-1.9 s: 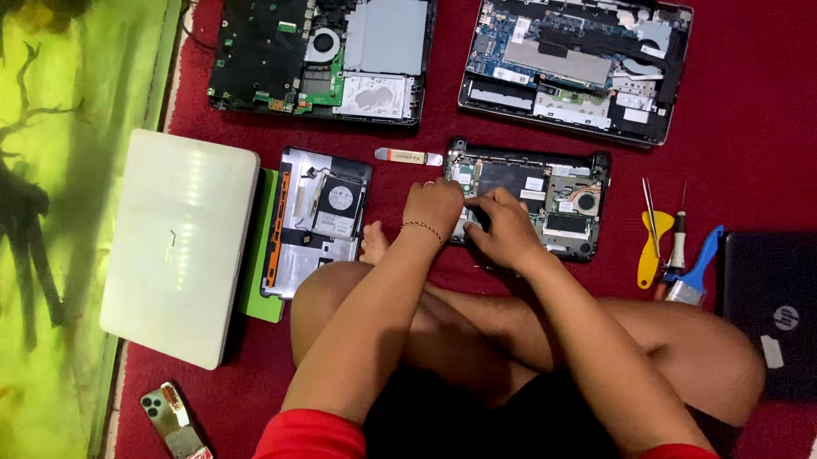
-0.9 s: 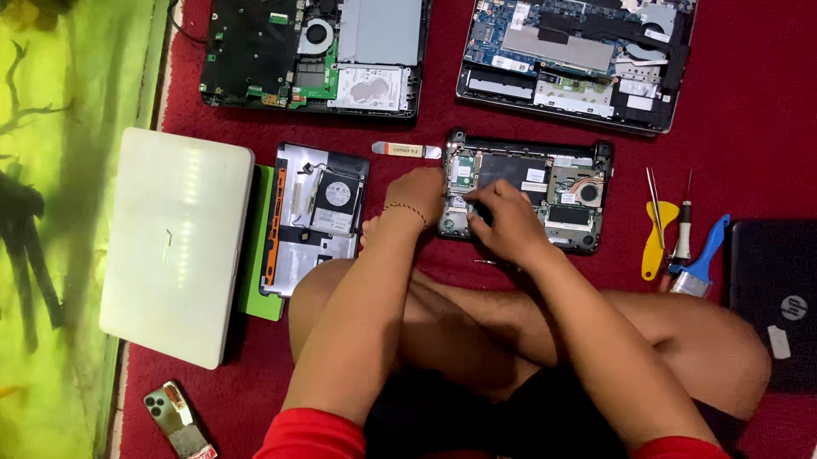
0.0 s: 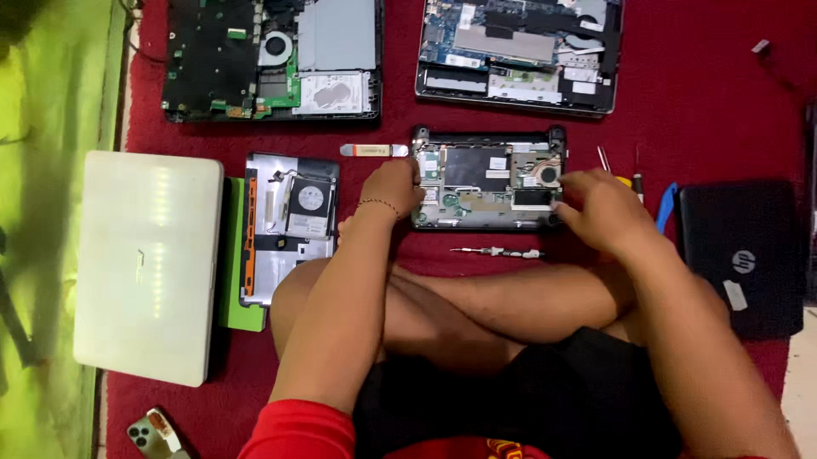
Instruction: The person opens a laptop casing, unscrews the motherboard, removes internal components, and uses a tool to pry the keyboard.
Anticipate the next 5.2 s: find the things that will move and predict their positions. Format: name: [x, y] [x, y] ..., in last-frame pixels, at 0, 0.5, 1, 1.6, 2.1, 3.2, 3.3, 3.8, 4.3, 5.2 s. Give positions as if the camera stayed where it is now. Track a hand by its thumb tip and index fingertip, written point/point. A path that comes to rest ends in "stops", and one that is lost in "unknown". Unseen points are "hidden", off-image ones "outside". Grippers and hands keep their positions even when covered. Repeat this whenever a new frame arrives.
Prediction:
small black netbook: [489, 181] [487, 182] [519, 152] [578, 116] [494, 144] [509, 166] [509, 168] [510, 169] [502, 200] [506, 187]
left hand: [420, 192]/[416, 187] [430, 197]/[417, 160] [453, 194]/[416, 126] [461, 190]/[448, 135] [367, 107]/[358, 80] [435, 144]/[442, 137] [433, 142]/[442, 135] [437, 138]/[436, 123] [424, 114]/[405, 115] [426, 145]/[422, 148]
right hand: [560, 209]/[562, 183] [537, 207]/[561, 201] [588, 178]/[622, 148] [589, 174]/[640, 141] [501, 160]/[488, 127] [529, 178]/[522, 143] [521, 179]/[522, 142] [517, 204]/[528, 191] [498, 287]/[514, 286] [581, 159]/[578, 164]

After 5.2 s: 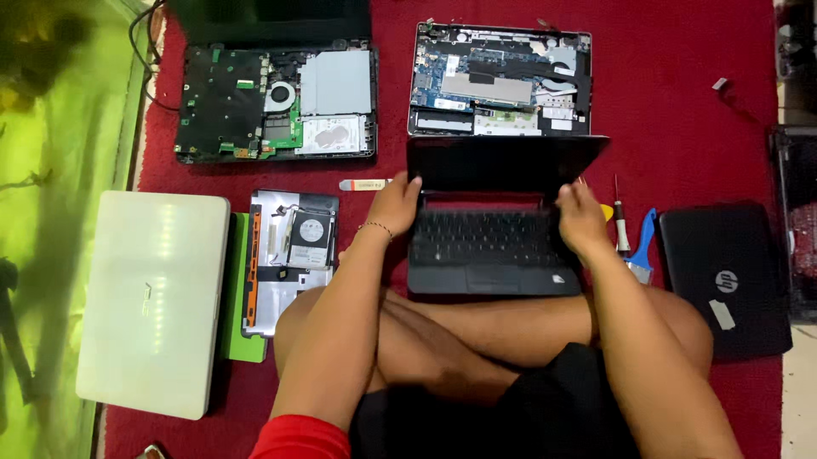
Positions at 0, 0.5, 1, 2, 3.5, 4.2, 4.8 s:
small black netbook: [494, 217] [490, 211] [488, 200] [485, 185] stops
left hand: [418, 180]/[415, 182] [426, 200]/[404, 170] [429, 253]/[427, 253] [444, 238]/[439, 233] [425, 211]/[424, 187] stops
right hand: [563, 189]/[561, 194] [566, 167]/[566, 156] [569, 161]/[569, 160] [396, 197]/[391, 181] [454, 183]/[451, 181] stops

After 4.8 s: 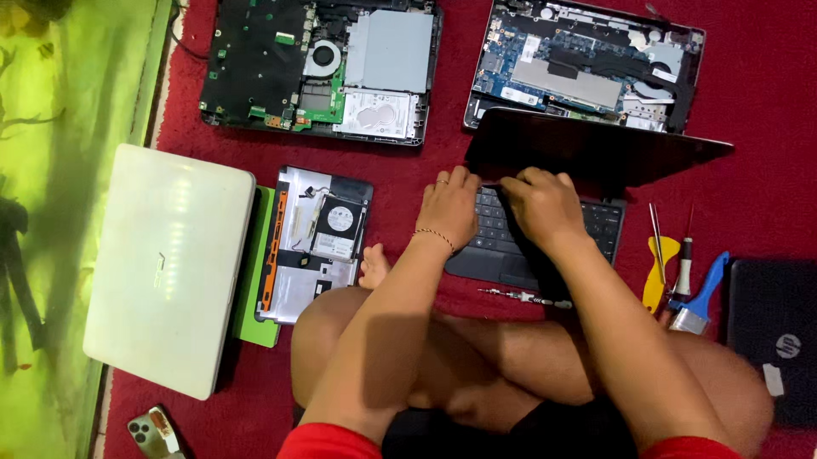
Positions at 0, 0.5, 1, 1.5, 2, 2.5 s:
left hand: [469, 212]/[475, 188] [474, 215]/[476, 189] [477, 210]/[482, 192] [483, 215]/[489, 195] [484, 220]/[495, 194] [495, 222]/[501, 194]
right hand: [510, 194]/[503, 187] [508, 193]/[501, 185] [533, 196]/[525, 187] [578, 203]/[566, 196] [603, 208]/[589, 200] [630, 211]/[625, 201]

